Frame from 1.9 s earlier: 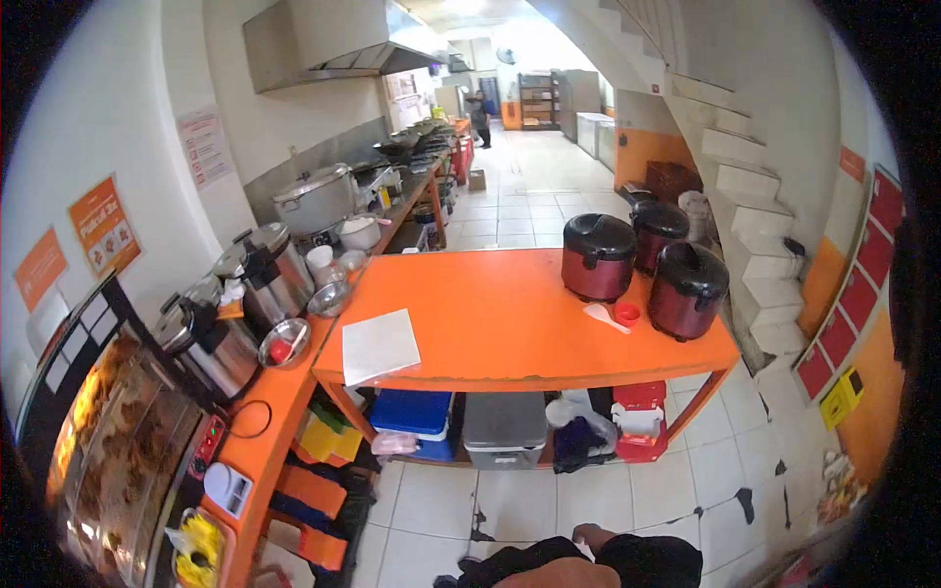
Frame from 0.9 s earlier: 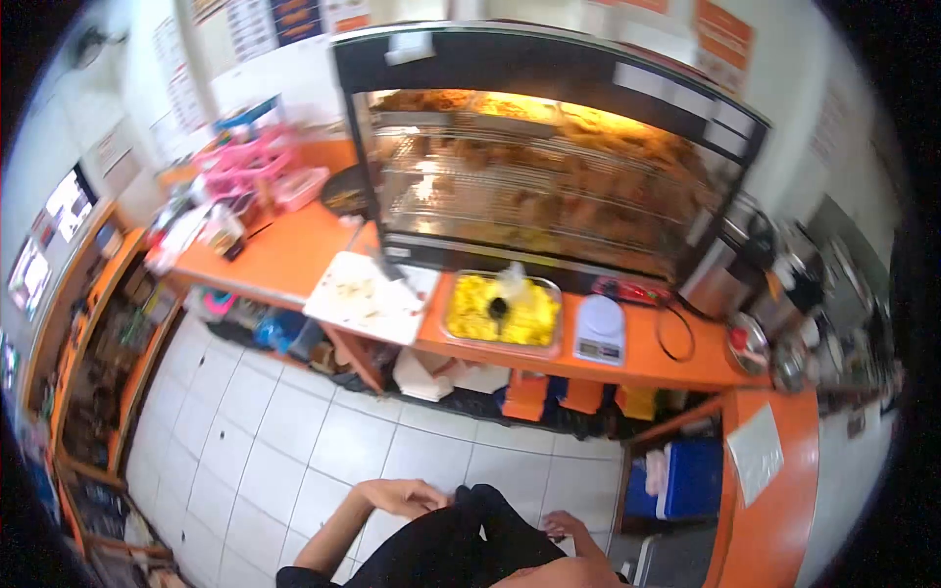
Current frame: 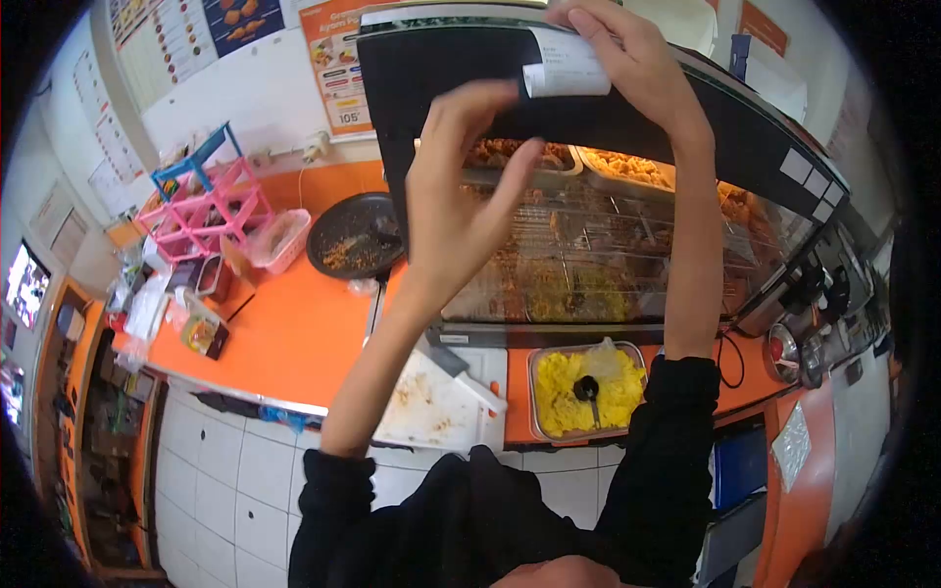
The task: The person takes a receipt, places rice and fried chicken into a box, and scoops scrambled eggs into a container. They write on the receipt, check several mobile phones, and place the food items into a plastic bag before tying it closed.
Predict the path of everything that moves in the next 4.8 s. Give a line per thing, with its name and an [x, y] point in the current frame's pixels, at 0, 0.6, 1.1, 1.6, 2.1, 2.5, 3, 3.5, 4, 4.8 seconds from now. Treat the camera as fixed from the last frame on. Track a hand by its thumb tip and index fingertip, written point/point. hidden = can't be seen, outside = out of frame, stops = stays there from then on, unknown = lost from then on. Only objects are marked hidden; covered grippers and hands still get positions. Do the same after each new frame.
white paper receipt: [568, 65] [566, 114] [553, 133] [540, 131] [538, 136] [537, 136] [539, 149] stops
left hand: [535, 165]/[507, 110] [569, 160]/[574, 155] [545, 204]/[553, 214] [531, 207]/[519, 198] [524, 227]/[515, 216] [521, 231]/[507, 223] [513, 255]/[516, 246] [516, 265]/[520, 256] [516, 261]/[518, 254] [521, 265]/[526, 260]
right hand: [578, 22]/[567, 18] [566, 30]/[557, 28] [558, 29]/[547, 29] [562, 29]/[550, 28] [563, 27]/[553, 31] [567, 28]/[557, 31] stops

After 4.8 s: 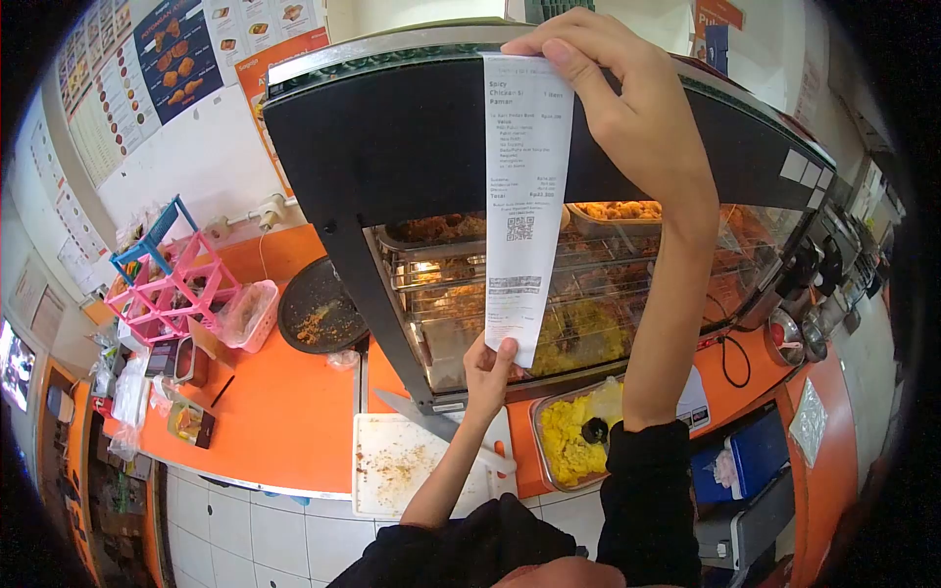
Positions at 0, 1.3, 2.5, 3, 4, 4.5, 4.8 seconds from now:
white paper receipt: [523, 206] [520, 215] [529, 242] [554, 218] [552, 174] [549, 164] [546, 158]
left hand: [512, 341]/[516, 330] [504, 349]/[514, 351] [432, 275]/[438, 241] [520, 68]/[523, 28] [491, 73]/[489, 32] unknown
right hand: [558, 45]/[539, 53] [549, 37]/[528, 48] [547, 93]/[527, 47] [559, 114]/[546, 64] [551, 104]/[537, 65] unknown

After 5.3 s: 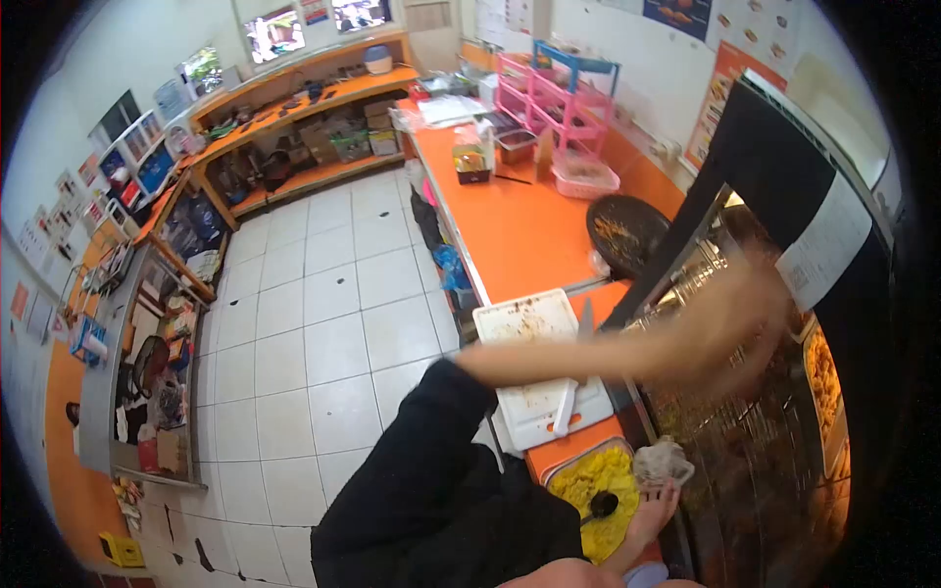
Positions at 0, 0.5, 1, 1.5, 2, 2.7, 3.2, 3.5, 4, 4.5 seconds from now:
left hand: [763, 344]/[783, 317] [649, 484]/[670, 482] [573, 414]/[584, 398] [535, 411]/[540, 398] [552, 463]/[566, 454] [621, 511]/[640, 508] [592, 584]/[605, 585] [614, 577]/[645, 570] outside outside
right hand: [668, 489]/[671, 476] [657, 449]/[657, 425] [627, 418]/[626, 394] [610, 417]/[609, 387] [624, 474]/[632, 446] [595, 507]/[614, 505] [636, 545]/[652, 522] outside/[691, 568] outside/[686, 587] outside/[664, 583]

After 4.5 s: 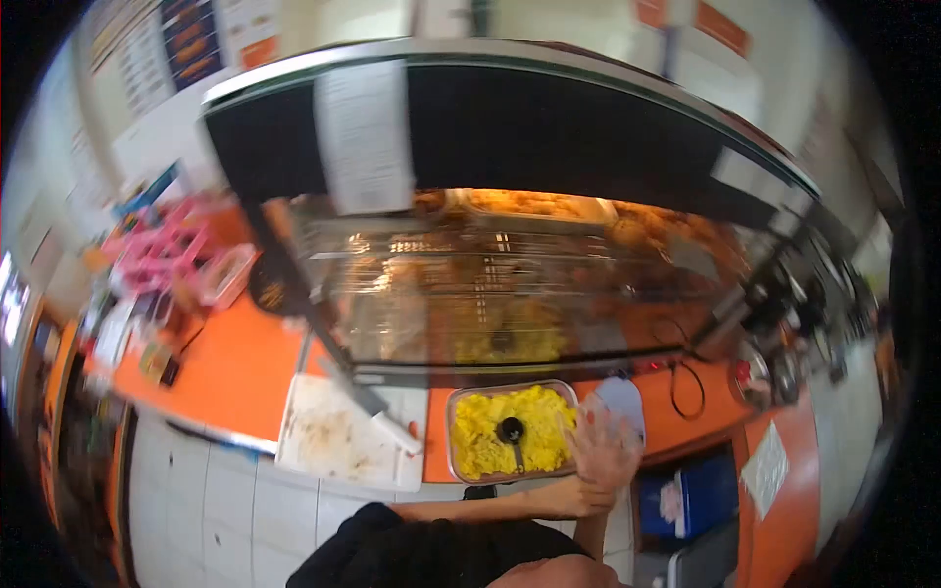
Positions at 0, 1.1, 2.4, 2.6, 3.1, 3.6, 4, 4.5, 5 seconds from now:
paper takeaway box: hidden hidden [285, 40] [296, 28] hidden [805, 406] [788, 499] [798, 471] [798, 471]
steel rice warmer lid with black handle: hidden hidden hidden hidden hidden hidden [846, 316] [824, 291] [829, 266]
left hand: [586, 515]/[603, 508] outside outside outside unknown
right hand: [643, 443]/[613, 411] [774, 341]/[722, 245] [323, 71]/[312, 33] [317, 63]/[306, 24] [676, 260]/[697, 90] [768, 493]/[776, 483] [784, 532]/[783, 532] [795, 505]/[811, 500] [848, 385]/[846, 373]

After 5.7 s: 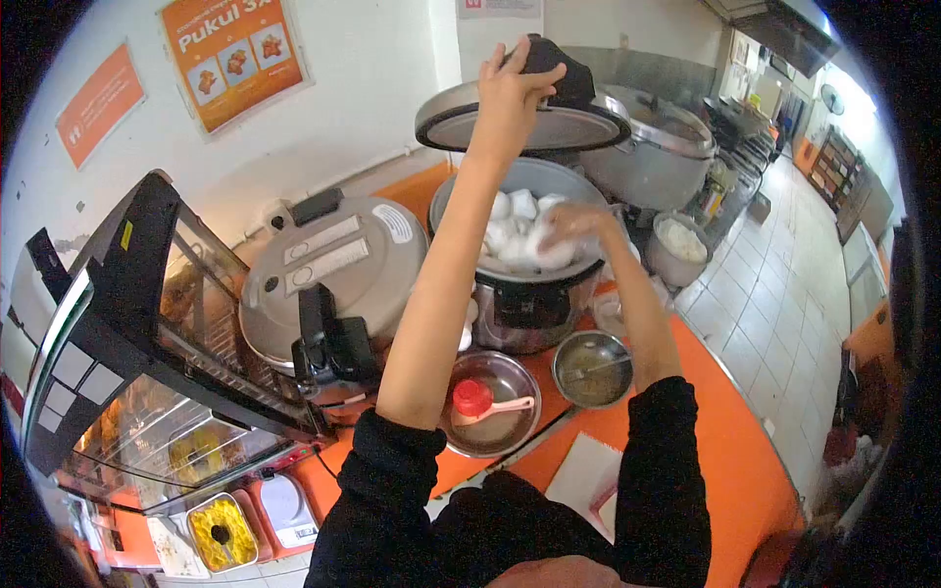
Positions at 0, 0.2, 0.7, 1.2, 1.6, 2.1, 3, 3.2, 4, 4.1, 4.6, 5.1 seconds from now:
paper takeaway box: [606, 507] [606, 507] [606, 507] [627, 517] [499, 571] [368, 587] outside outside [200, 565] [202, 563] [182, 530] [179, 530]
steel rice warmer lid with black handle: [522, 121] [526, 140] [522, 212] [522, 212] [522, 212] [522, 212] hidden hidden hidden hidden hidden hidden
wrapped rice ball: [550, 243] [599, 248] hidden hidden hidden hidden outside outside [188, 567] [190, 564] [185, 546] [186, 546]
fried chicken piece: hidden hidden hidden hidden hidden hidden hidden hidden [174, 411] [183, 402] [172, 480] [154, 532]
sliding glass door: hidden hidden hidden hidden hidden [174, 492] [143, 465] [122, 467] [116, 471] stops
left hand: [541, 89]/[566, 69] [543, 144]/[570, 125] [582, 389]/[596, 379] [582, 523]/[591, 510] [467, 559]/[481, 550] outside outside outside [186, 572]/[198, 560] [187, 571]/[200, 560] [183, 552]/[194, 543] [188, 552]/[198, 542]
right hand: [548, 255]/[545, 230] [615, 247]/[598, 235] [656, 493]/[666, 470] [607, 528]/[602, 515] outside/[497, 587] outside [180, 478]/[172, 460] [172, 478]/[170, 467] [150, 429]/[146, 410] [156, 423]/[158, 399] [151, 480]/[153, 476] [177, 543]/[161, 530]

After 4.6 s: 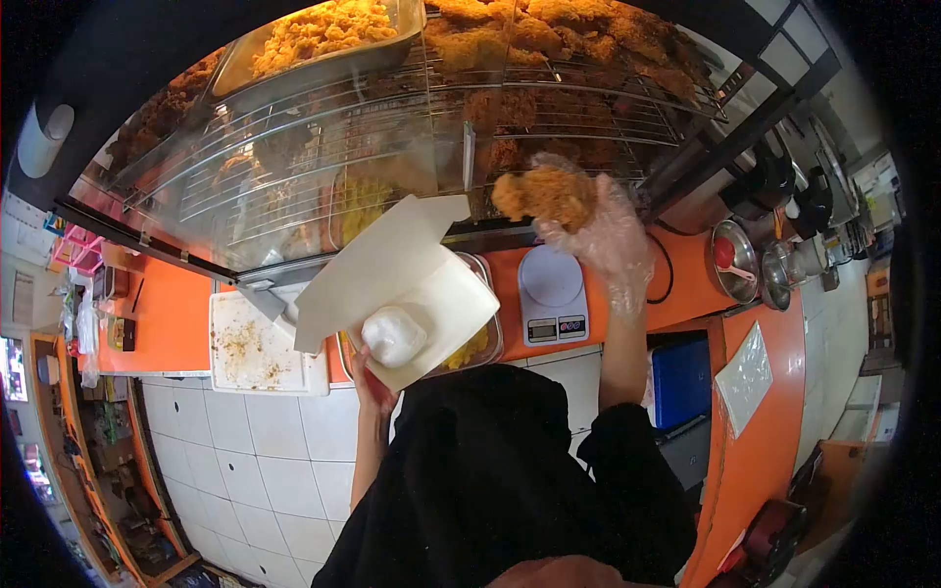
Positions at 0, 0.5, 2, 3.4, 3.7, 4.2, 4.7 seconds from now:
paper takeaway box: [409, 301] [418, 301] [291, 349] [169, 319] stops
wrapped rice ball: [394, 335] [415, 335] [293, 373] [182, 327] stops
fried chicken piece: [547, 196] [461, 292] [322, 334] [179, 299] stops
sliding glass door: [390, 135] [390, 135] [516, 120] [531, 116] stops
left hand: [359, 348]/[371, 330] [387, 347]/[393, 329] [274, 394]/[281, 369] [287, 359]/[266, 335] [372, 361]/[365, 339] [436, 274]/[417, 265] [372, 302]/[376, 262]
right hand: [614, 174]/[555, 172] [481, 320]/[457, 289] [659, 168]/[664, 155] [360, 356]/[375, 328] [390, 329]/[378, 315] [432, 391]/[436, 350] [423, 320]/[414, 302]

